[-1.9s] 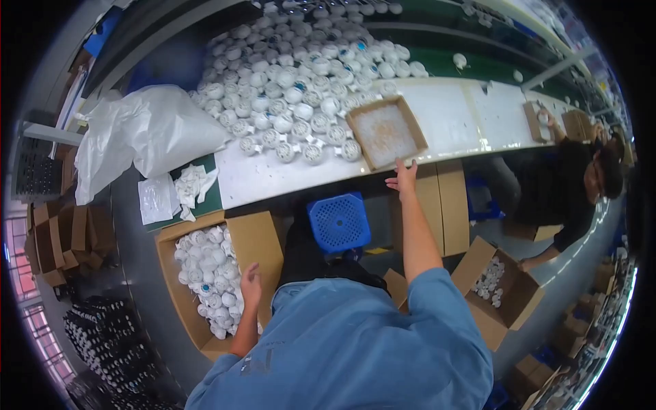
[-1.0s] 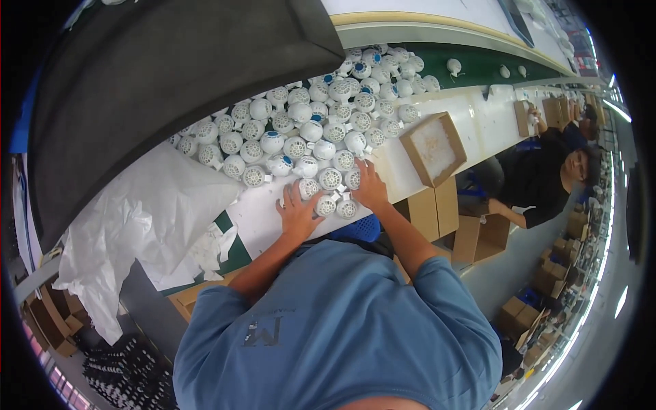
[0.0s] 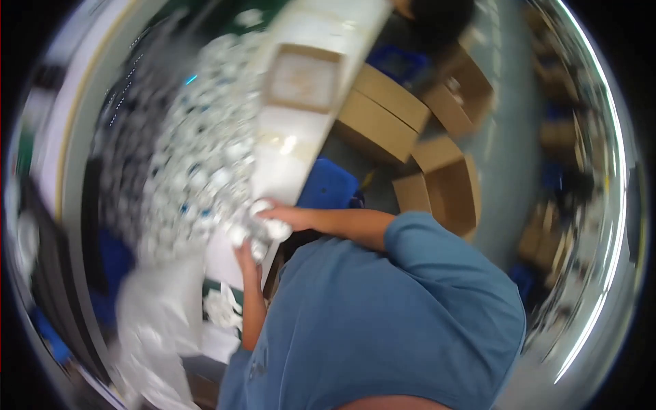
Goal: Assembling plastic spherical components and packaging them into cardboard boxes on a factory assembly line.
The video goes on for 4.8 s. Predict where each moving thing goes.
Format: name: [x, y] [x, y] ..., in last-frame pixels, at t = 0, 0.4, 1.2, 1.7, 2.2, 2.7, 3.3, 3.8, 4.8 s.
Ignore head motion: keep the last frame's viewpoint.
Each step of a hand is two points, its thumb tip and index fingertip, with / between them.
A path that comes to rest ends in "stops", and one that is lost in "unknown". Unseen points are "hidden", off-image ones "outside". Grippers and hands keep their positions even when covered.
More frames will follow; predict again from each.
bunch of white plastic spheres: [260, 228] [358, 200] [419, 198] [419, 198] hidden hidden hidden hidden hidden
bunch of white plastic spheres: hidden hidden hidden hidden [235, 208] [239, 207] [240, 223] [258, 223] [257, 194]
bunch of white plastic spheres: hidden hidden hidden hidden [220, 142] [220, 142] [228, 162] [243, 169] [237, 163]
left hand: [246, 238]/[242, 231] [345, 206]/[336, 189] [308, 241]/[309, 235] [290, 283]/[286, 280] [225, 261]/[213, 254] [261, 215]/[240, 200] [253, 227]/[231, 218] [275, 230]/[248, 213] [278, 211]/[258, 188]
right hand: [256, 215]/[252, 205] [372, 192]/[362, 185] [418, 204]/[423, 196] [393, 195]/[394, 191] [241, 180]/[217, 159] [241, 165]/[218, 154] [236, 181]/[231, 158] [241, 181]/[234, 158] [242, 178]/[224, 160]

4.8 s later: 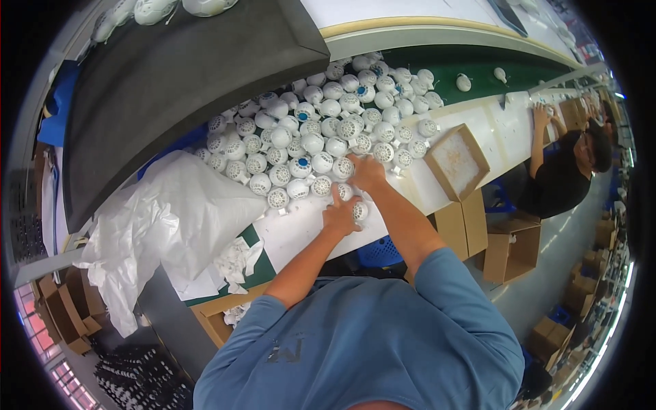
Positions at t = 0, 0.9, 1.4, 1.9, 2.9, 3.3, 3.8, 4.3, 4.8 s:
bunch of white plastic spheres: [352, 204] [325, 195] [382, 247] [430, 287] hidden hidden hidden hidden hidden
bunch of white plastic spheres: [356, 167] [436, 300] [441, 297] hidden hidden hidden hidden hidden hidden
white plastic sphere: hidden [302, 362] [302, 362] [302, 362] [302, 362] [302, 362] [350, 353] [416, 317] hidden
left hand: [356, 231]/[357, 201] [341, 204]/[332, 178] [382, 259]/[392, 236] [429, 294]/[433, 287] [457, 304]/[455, 305] [425, 344]/[426, 337] [421, 342]/[421, 335] [411, 310]/[410, 302] [335, 331]/[331, 322]
right hand: [349, 181]/[349, 155] [442, 293]/[444, 293] [414, 313]/[418, 314] [342, 316]/[340, 315] [345, 359]/[343, 356] [316, 357]/[311, 357] [353, 361]/[350, 363] [415, 326]/[416, 326] [412, 327]/[410, 323]

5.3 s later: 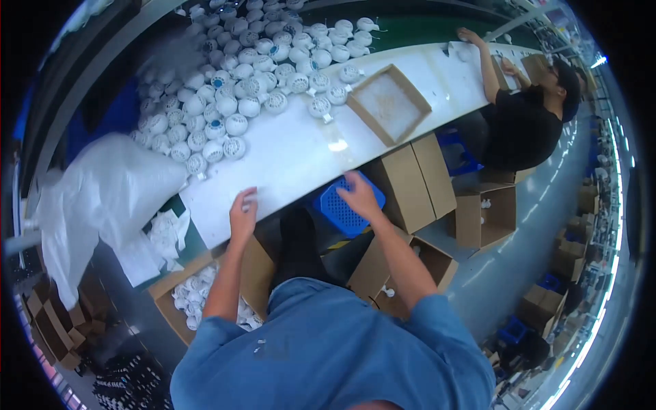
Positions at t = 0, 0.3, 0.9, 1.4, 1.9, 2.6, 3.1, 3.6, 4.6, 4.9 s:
bunch of white and blue plastic spheres: hidden [263, 97] [282, 121] [273, 114] [276, 158] [258, 152] [257, 165] [322, 215] hidden hidden
bunch of white plastic spheres: hidden [325, 89] [318, 101] [315, 101] [327, 115] [320, 130] [301, 110] [392, 277] hidden hidden
left hand: [255, 203]/[254, 192] [266, 116]/[263, 92] [287, 144]/[286, 119] [284, 116]/[272, 110] [272, 145]/[284, 152] [249, 138]/[272, 148] [250, 152]/[266, 161] [327, 205]/[326, 211] [362, 257]/[365, 252] [265, 201]/[262, 186]
right hand: [339, 190]/[345, 172] [310, 106]/[326, 79] [317, 125]/[312, 96] [311, 119]/[305, 91] [316, 120]/[322, 101] [302, 142]/[317, 119] [300, 120]/[302, 101] [399, 271]/[399, 275] [388, 273]/[389, 269] [369, 218]/[369, 209]

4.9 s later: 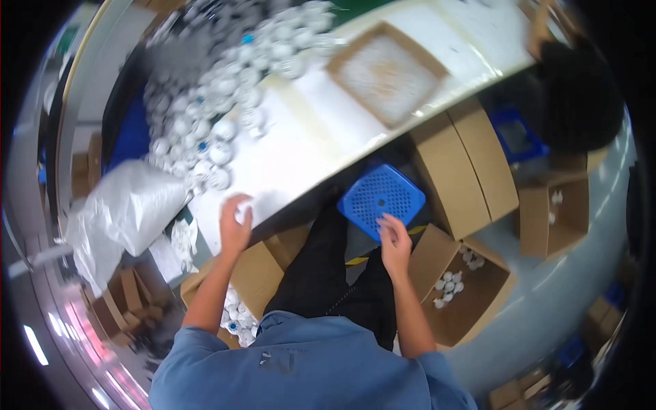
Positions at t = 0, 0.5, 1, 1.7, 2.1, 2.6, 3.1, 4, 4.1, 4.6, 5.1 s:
bunch of white and blue plastic spheres: hidden [227, 149] [234, 164] [265, 193] [429, 251] [444, 279] hidden hidden hidden hidden hidden
bunch of white plastic spheres: hidden [262, 108] [264, 124] [405, 253] [419, 314] [433, 310] hidden hidden hidden hidden hidden
bunch of white plastic spheres: hidden hidden hidden hidden hidden hidden hidden [234, 170] [235, 167] [252, 160] [263, 164]
left hand: [252, 211]/[248, 196] [247, 163]/[229, 141] [246, 188]/[235, 164] [254, 158]/[286, 170] [442, 241]/[432, 254] [430, 278]/[435, 270] [295, 240]/[303, 232] [239, 182]/[225, 160] [238, 177]/[223, 157] [252, 186]/[239, 164] [248, 177]/[238, 149]
right hand: [384, 229]/[386, 216] [260, 124]/[253, 100] [261, 139]/[257, 113] [407, 246]/[422, 237] [428, 312]/[429, 321] [410, 296]/[411, 293] [416, 285]/[416, 279] [245, 106]/[229, 86] [250, 109]/[232, 90] [252, 137]/[235, 118] [259, 184]/[266, 146]

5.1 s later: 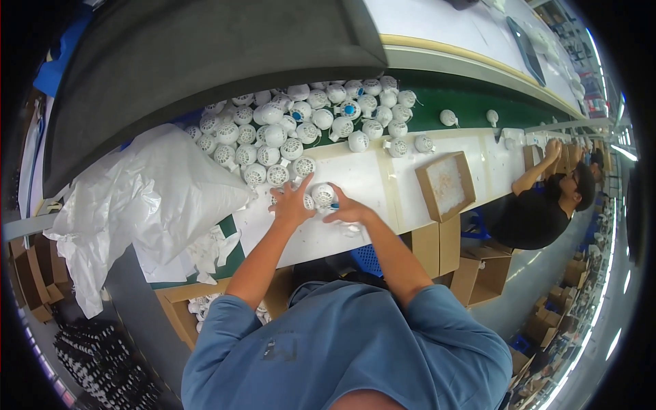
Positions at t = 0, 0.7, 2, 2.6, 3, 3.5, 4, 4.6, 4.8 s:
bunch of white plastic spheres: [318, 199] [322, 226] [391, 316] hidden hidden hidden hidden hidden hidden
bunch of white plastic spheres: hidden hidden hidden hidden [297, 167] [299, 194] [309, 179] [288, 188] [281, 211]
bunch of white plastic spheres: hidden hidden hidden hidden [385, 133] [378, 159] [337, 173] [343, 187] [378, 236]
left hand: [315, 212]/[310, 180] [318, 239]/[319, 204] [351, 290]/[352, 287] [280, 287]/[277, 277] [309, 187]/[299, 161] [308, 217]/[304, 193] [319, 201]/[313, 181] [301, 205]/[293, 186] [284, 206]/[281, 200]
right hand: [326, 222]/[330, 186] [327, 236]/[325, 204] [358, 319]/[358, 314] [398, 242]/[396, 234] [376, 145]/[381, 119] [372, 158]/[387, 142] [331, 185]/[344, 161] [333, 179]/[344, 159] [371, 224]/[380, 205]

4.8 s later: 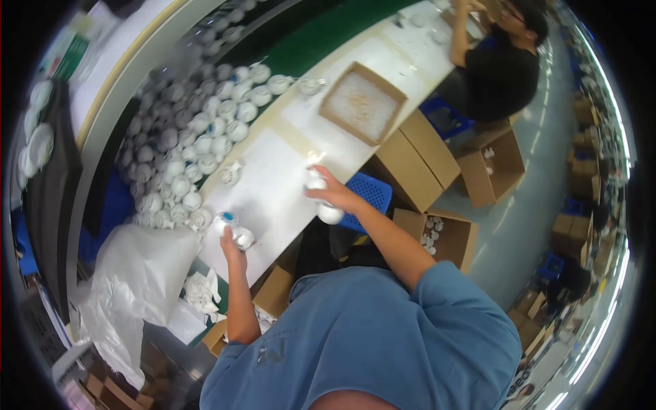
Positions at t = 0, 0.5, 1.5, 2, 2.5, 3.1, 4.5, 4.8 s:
bunch of white plastic spheres: [235, 230] [325, 223] hidden hidden hidden hidden hidden hidden
bunch of white plastic spheres: [323, 198] [443, 268] hidden hidden hidden hidden hidden hidden
bunch of white plastic spheres: hidden hidden hidden hidden [196, 203] [229, 198] [422, 242] hidden
white plastic sphere: hidden hidden hidden hidden [281, 86] [286, 130] [411, 276] [414, 273]
left hand: [230, 226]/[230, 220] [328, 215]/[326, 212] [350, 252]/[351, 244] [225, 261]/[213, 254] [222, 207]/[193, 200] [243, 208]/[221, 197] [429, 244]/[422, 231] [415, 244]/[414, 237]
right hand: [306, 193]/[309, 168] [435, 268]/[450, 264] [404, 292]/[403, 288] [326, 149]/[319, 140] [286, 98]/[280, 76] [290, 140]/[282, 117] [401, 274]/[401, 270] [392, 285]/[391, 281]

